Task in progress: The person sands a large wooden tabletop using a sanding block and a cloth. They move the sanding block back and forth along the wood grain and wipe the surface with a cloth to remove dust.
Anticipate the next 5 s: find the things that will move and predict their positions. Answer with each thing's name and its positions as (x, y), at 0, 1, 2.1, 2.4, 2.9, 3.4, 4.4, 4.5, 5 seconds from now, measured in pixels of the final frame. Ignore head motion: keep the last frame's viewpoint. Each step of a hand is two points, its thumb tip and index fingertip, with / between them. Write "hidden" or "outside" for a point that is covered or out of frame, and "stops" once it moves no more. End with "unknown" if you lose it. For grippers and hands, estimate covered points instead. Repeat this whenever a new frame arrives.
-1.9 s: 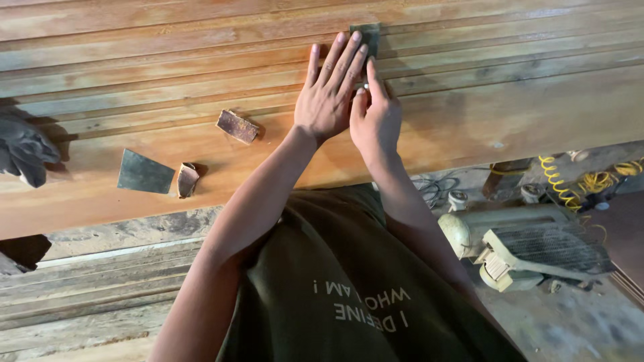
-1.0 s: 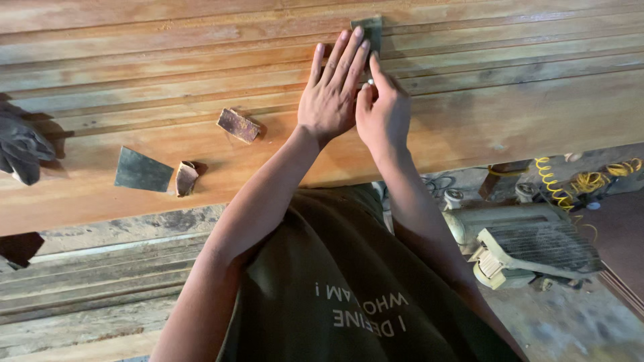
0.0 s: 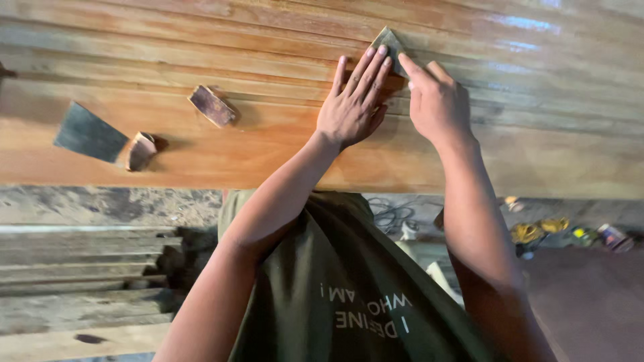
putty knife with wooden handle: (396, 58) (402, 42) (390, 28) (387, 25) (390, 22) (388, 20) (382, 19) (383, 18) (368, 14)
left hand: (383, 106)/(387, 57) (393, 106)/(387, 54) (391, 103)/(380, 52) (390, 104)/(379, 51) (390, 102)/(379, 49) (390, 102)/(380, 48) (391, 102)/(378, 46) stops
right hand: (411, 85)/(400, 56) (428, 49)/(413, 46) (423, 28)/(409, 28) (421, 23)/(406, 24) (420, 22)/(408, 21) (417, 20)/(403, 20) (415, 18)/(400, 17) (411, 16)/(394, 14) (400, 14)/(383, 13)

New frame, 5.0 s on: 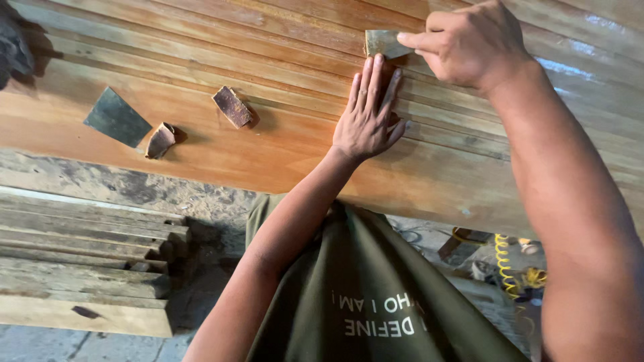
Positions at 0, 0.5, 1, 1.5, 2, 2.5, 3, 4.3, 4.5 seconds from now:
putty knife with wooden handle: (392, 43) (366, 37) (327, 28) (295, 22) (288, 22) (295, 20) (294, 21) (296, 22) (286, 22)
left hand: (409, 124)/(397, 69) (401, 110)/(377, 56) (375, 98)/(344, 46) (348, 83)/(310, 37) stops
right hand: (423, 47)/(408, 44) (395, 43)/(381, 40) (358, 33)/(340, 29) (321, 31)/(305, 23) (317, 33)/(302, 23) (321, 37)/(306, 23) (322, 36)/(307, 23) (322, 29)/(303, 20) (316, 26)/(302, 20)

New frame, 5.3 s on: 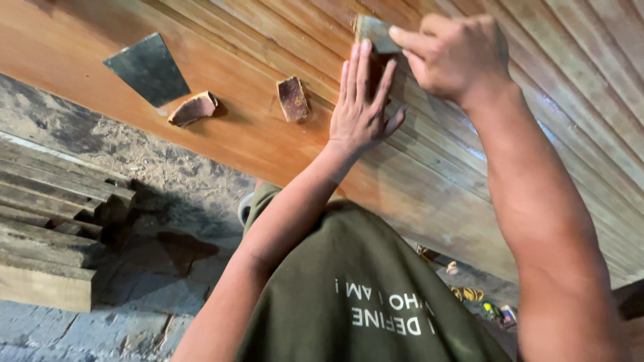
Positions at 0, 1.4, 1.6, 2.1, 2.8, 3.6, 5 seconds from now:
putty knife with wooden handle: (383, 37) (383, 33) (387, 34) (378, 32) (375, 28) (480, 169) (367, 167)
left hand: (404, 110)/(392, 55) (404, 110)/(392, 55) (404, 111)/(393, 56) (403, 109)/(392, 54) (405, 106)/(390, 53) (425, 129)/(419, 71) (209, 114)/(172, 95)
right hand: (412, 53)/(399, 40) (411, 49)/(402, 38) (409, 49)/(401, 37) (407, 46)/(399, 36) (396, 43)/(388, 30) (470, 184)/(487, 170) (357, 161)/(367, 146)

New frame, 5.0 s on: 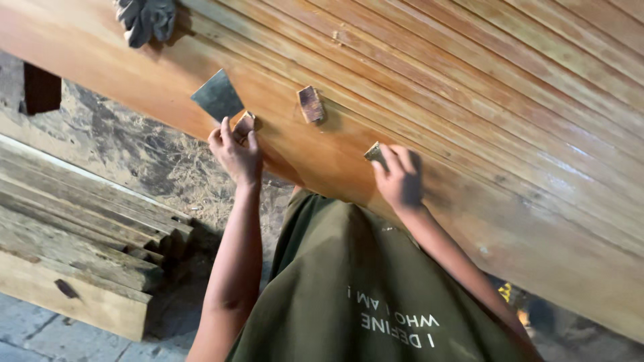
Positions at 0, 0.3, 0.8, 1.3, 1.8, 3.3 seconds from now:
putty knife with wooden handle: (378, 157) (389, 168) stops
rectangular brown sanding block: (311, 105) (308, 98) (445, 99) (413, 72) (441, 89) (434, 72)
left hand: (249, 130)/(222, 115) (295, 120)/(278, 93) (313, 91)/(291, 59) stops
right hand: (374, 161)/(381, 144) (302, 119)/(301, 92) (441, 121)/(449, 95) (377, 110)/(400, 64) (406, 129)/(436, 88) (426, 81)/(446, 70)

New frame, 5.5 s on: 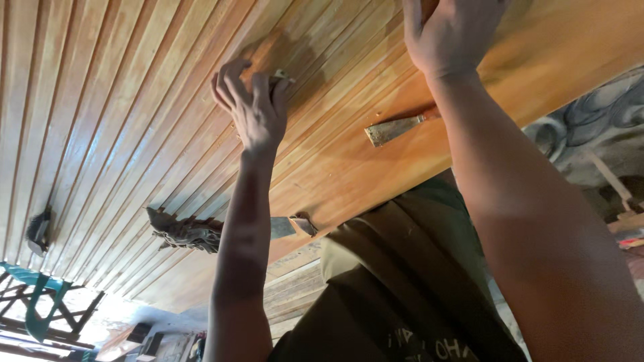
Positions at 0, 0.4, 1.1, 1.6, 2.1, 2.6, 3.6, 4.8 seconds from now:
rectangular brown sanding block: (274, 82) (272, 68) (325, 4) (298, 22) (296, 38) outside (302, 25) hidden
left hand: (288, 75)/(270, 80) (298, 63)/(282, 56) (333, 19)/(319, 1) (336, 17)/outside (335, 24)/(326, 4) (346, 6)/outside (343, 21)/outside unknown

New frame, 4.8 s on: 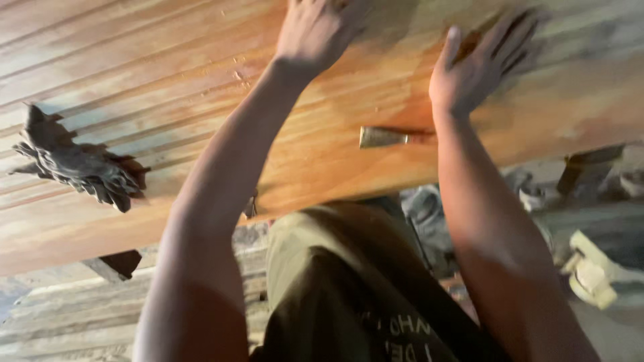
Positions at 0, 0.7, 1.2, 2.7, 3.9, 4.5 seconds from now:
rectangular brown sanding block: hidden hidden outside (300, 15) (298, 8) outside
right hand: (458, 31)/(521, 9) (451, 28)/(516, 5) (449, 24)/(515, 2) (464, 25)/(528, 5) (459, 24)/(521, 3) (459, 11)/outside

